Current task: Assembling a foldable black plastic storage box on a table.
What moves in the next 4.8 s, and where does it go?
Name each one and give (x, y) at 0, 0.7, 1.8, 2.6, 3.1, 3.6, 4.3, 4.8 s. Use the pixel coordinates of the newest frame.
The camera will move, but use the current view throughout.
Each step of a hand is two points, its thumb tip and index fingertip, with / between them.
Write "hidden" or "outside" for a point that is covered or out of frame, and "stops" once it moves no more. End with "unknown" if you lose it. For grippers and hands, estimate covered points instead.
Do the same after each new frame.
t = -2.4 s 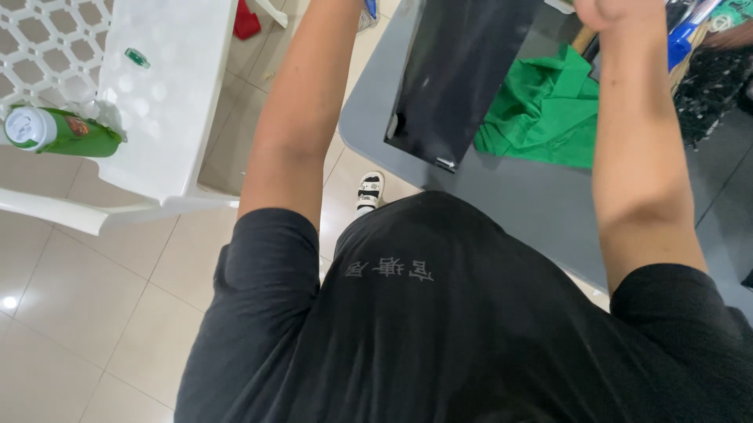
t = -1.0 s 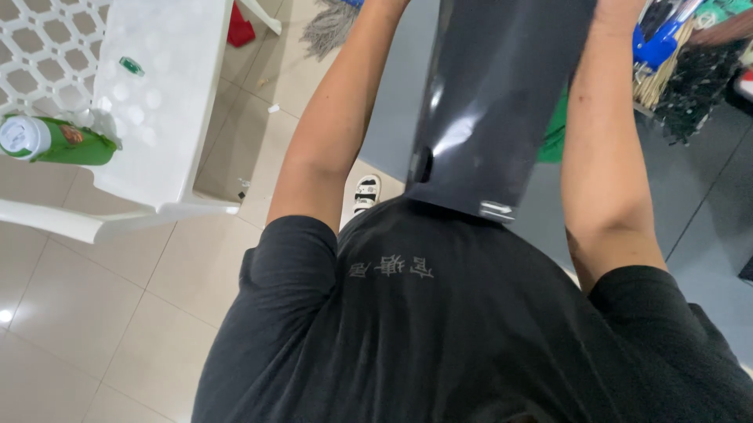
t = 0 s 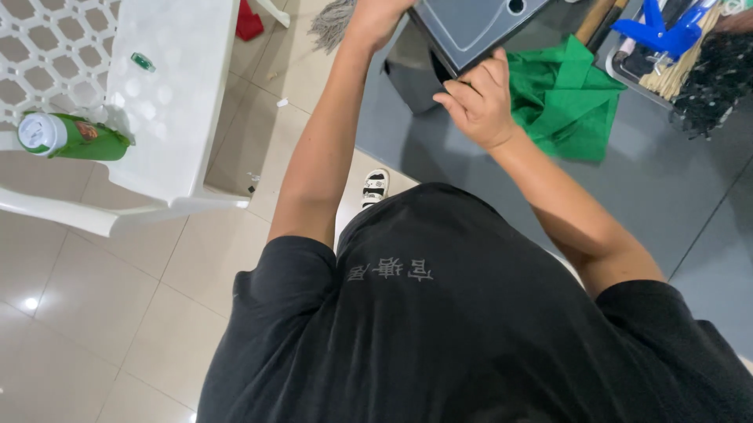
black foldable storage box with clear door: (468, 33) (445, 42) (463, 73) (444, 61) (430, 63) (419, 67) (408, 74) (402, 68)
left hand: outside (392, 17)/(392, 0) (473, 103)/(505, 20) (468, 117)/(483, 12) (479, 99)/(460, 5) (470, 96)/(450, 7) (478, 60)/(447, 15) (482, 33)/(477, 22)

